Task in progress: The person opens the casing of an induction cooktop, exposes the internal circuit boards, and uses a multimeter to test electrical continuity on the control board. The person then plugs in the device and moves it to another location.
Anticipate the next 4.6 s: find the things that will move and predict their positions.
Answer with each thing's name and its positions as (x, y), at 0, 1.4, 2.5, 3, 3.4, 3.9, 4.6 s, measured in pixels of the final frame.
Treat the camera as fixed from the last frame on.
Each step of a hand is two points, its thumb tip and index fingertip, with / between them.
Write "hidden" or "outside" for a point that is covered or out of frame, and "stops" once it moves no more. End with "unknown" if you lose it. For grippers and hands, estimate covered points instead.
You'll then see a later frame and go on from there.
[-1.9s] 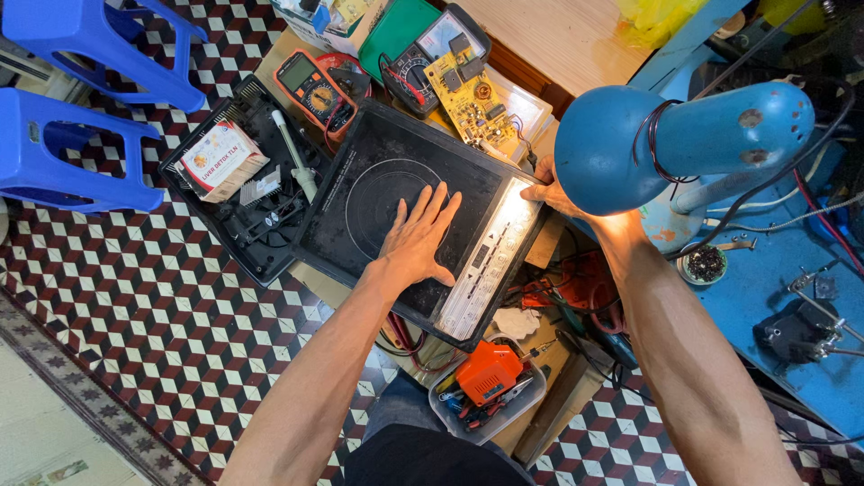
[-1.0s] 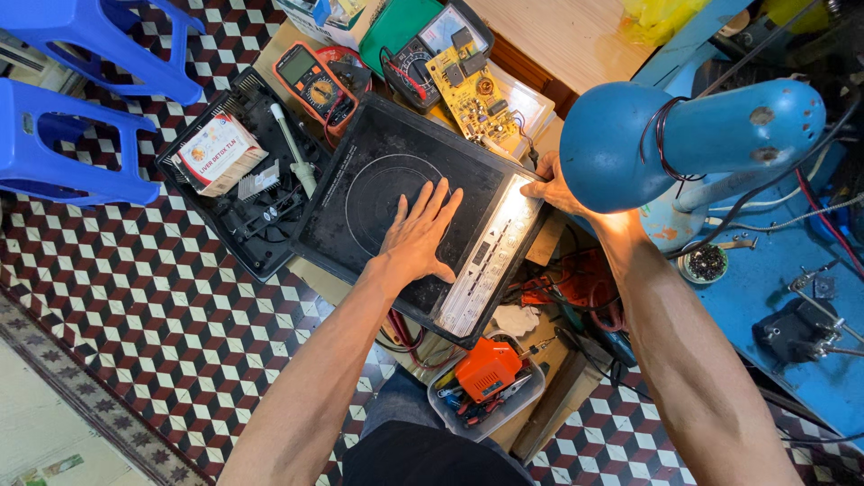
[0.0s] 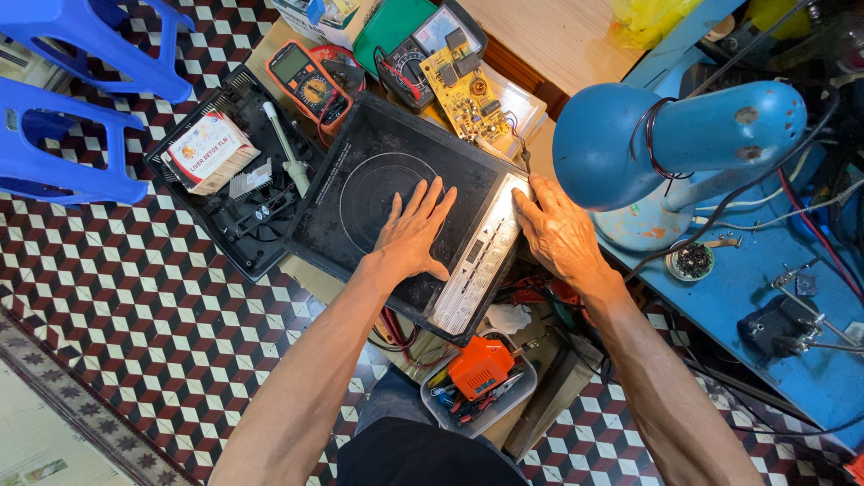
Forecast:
right hand: (521, 219)/(518, 194) (539, 220)/(517, 193) (534, 247)/(522, 210) (535, 251)/(522, 224) (538, 246)/(527, 225) (537, 242)/(526, 221) (528, 236)/(524, 210)

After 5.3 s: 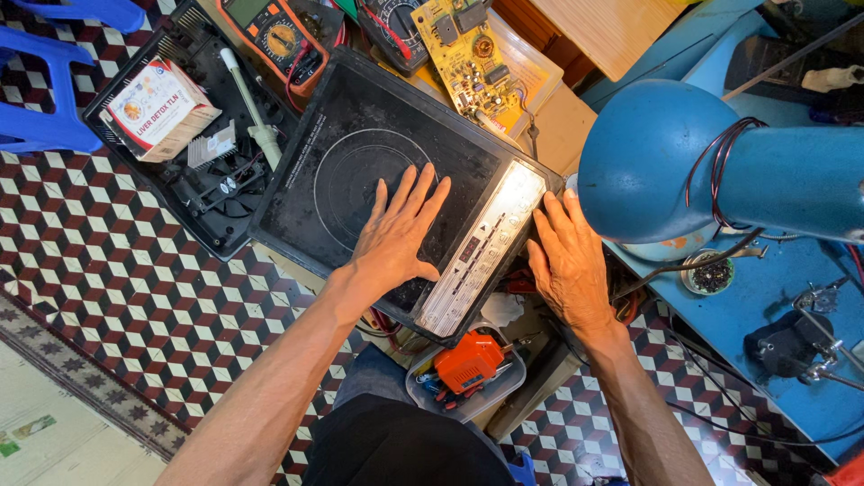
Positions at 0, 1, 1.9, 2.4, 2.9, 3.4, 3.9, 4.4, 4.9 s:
right hand: (532, 245)/(539, 211) (523, 279)/(512, 246) (477, 364)/(463, 330) (470, 361)/(462, 325) (463, 322)/(471, 330) stops

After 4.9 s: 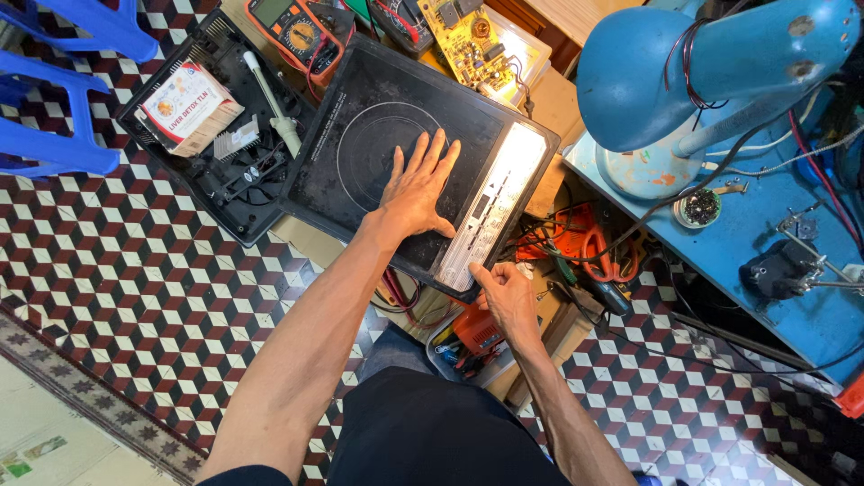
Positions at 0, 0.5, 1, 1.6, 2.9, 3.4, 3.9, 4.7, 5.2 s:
right hand: (474, 266)/(483, 283) (473, 267)/(483, 285) (474, 266)/(483, 284) (525, 234)/(529, 227) (529, 186)/(522, 142) (530, 190)/(520, 145) (533, 186)/(521, 146) (531, 186)/(524, 148) (501, 308)/(497, 339)

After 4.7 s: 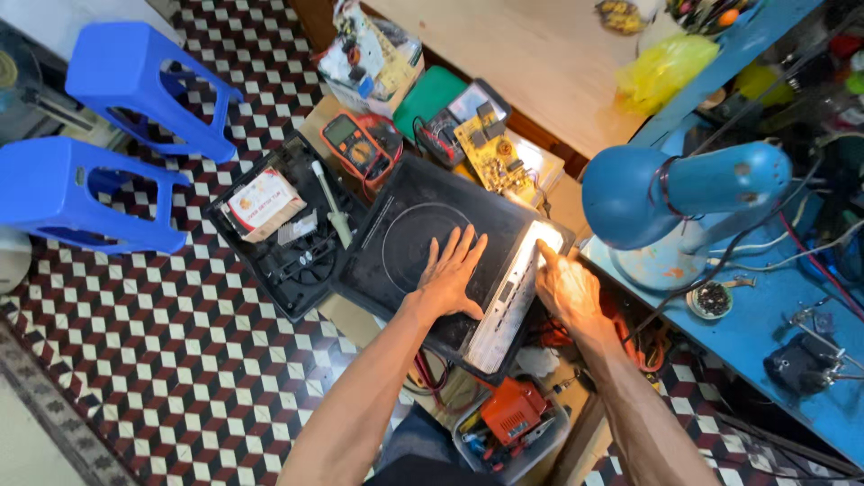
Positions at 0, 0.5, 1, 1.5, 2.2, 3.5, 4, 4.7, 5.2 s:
black induction cooktop top panel: (452, 263) (452, 263) (452, 263) (452, 263) (452, 263) (452, 263) (452, 263) (432, 264) (439, 270)
white plug with black power cord: hidden hidden hidden hidden (809, 131) (812, 92) (840, 295) (499, 389) (523, 361)
left hand: (478, 322)/(481, 234) (466, 319)/(469, 236) (452, 304)/(458, 245) (447, 308)/(459, 250) (641, 153)/(658, 114) (695, 150)/(725, 109) (621, 149)/(643, 116) (338, 215)/(341, 200) (353, 212)/(353, 202)
right hand: (546, 270)/(539, 238) (523, 383)/(520, 415) (529, 399)/(525, 395) (625, 393)/(606, 377) (792, 161)/(821, 139) (838, 87)/(836, 90) (850, 333)/(854, 320) (527, 363)/(531, 349) (512, 342)/(514, 333)

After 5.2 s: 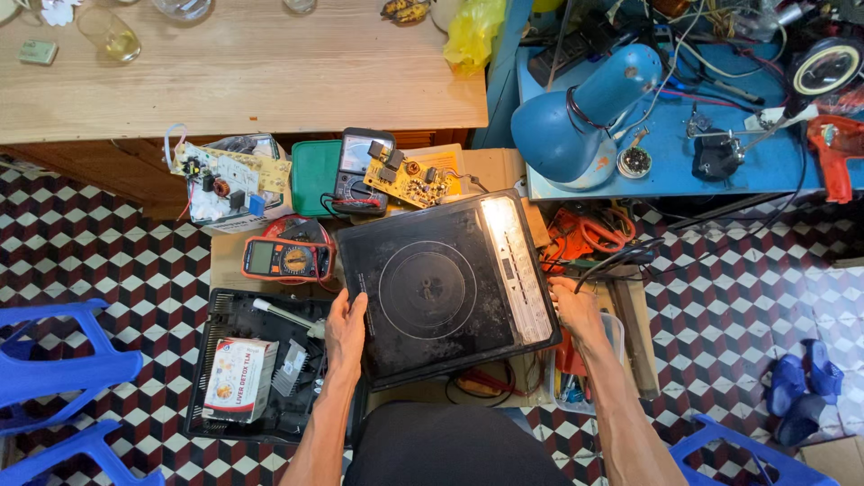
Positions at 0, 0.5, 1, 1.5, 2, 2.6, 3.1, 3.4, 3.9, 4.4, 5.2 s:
black induction cooktop top panel: (447, 288) (447, 294) (447, 291) (441, 281) (426, 270) (402, 300) (459, 376) (467, 409) (489, 409) (475, 376) (450, 340)
yellow circuit board with copper coil: (408, 177) (408, 177) (408, 177) (408, 177) (408, 177) (408, 177) (445, 258) (452, 268) (452, 270) (451, 279) (441, 244)
white plug with black power cord: (575, 294) (570, 294) (575, 295) (564, 320) (555, 313) (537, 333) hidden hidden hidden hidden (573, 366)
left hand: (362, 300)/(347, 293) (357, 287)/(353, 284) (355, 279)/(342, 276) (344, 247)/(337, 245) (291, 253)/(305, 242) (253, 301)/(275, 291) (244, 351)/(281, 389) (250, 370)/(280, 413) (306, 397)/(305, 373) (282, 353)/(313, 390) (343, 320)/(357, 310)
right hand: (557, 288)/(550, 282) (549, 285)/(546, 282) (555, 278)/(545, 280) (564, 274)/(549, 284) (565, 270)/(554, 272) (545, 291)/(528, 290) (587, 338)/(564, 344) (575, 333)/(537, 348) (596, 351)/(572, 362) (592, 339)/(567, 347) (555, 341)/(537, 340)

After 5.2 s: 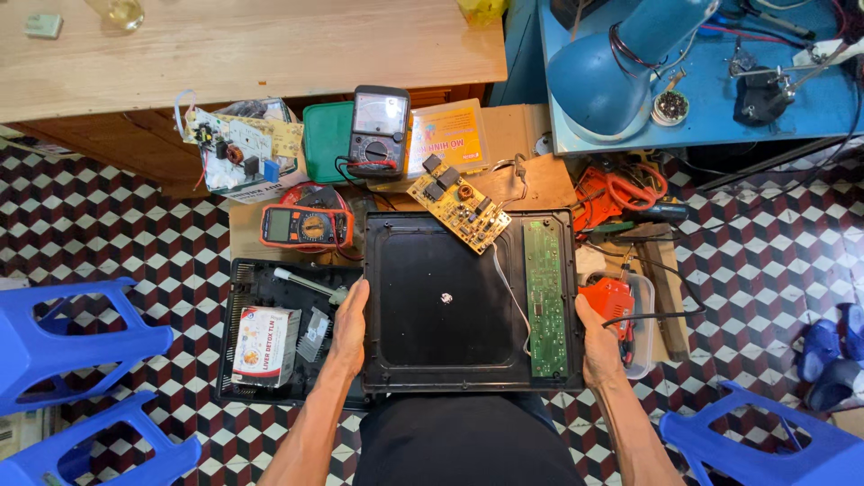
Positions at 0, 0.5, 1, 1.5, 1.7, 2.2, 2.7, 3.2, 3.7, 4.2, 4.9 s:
black induction cooktop top panel: (471, 302) (481, 276) (481, 272) (487, 270) (487, 263) (486, 256) (502, 246) (492, 255) (482, 264) (468, 267) (519, 287)
yellow circuit board with copper coil: (459, 205) (474, 184) (472, 183) (470, 187) (461, 198) (455, 252) stops
white plug with black power cord: (601, 325) (604, 306) (611, 300) (613, 297) (611, 291) (614, 289) (616, 314) (604, 292) (598, 300) (630, 278) (621, 287)
left hand: (363, 283)/(376, 273) (371, 247)/(379, 244) (445, 130)/(434, 120) (458, 127)/(453, 130) (441, 145)/(440, 148) (416, 232)/(411, 227) (534, 267)/(536, 255) (511, 298)/(515, 285) (497, 329)/(499, 317) (489, 354)/(492, 343) (534, 359)/(530, 342)
right hand: (582, 300)/(562, 300) (589, 279)/(573, 281) (598, 273)/(580, 274) (596, 272)/(578, 269) (593, 267)/(576, 264) (595, 267)/(583, 261) (634, 270)/(626, 279) (622, 278)/(609, 286) (632, 287)/(621, 293) (674, 274)/(664, 282) (676, 292)/(646, 292)

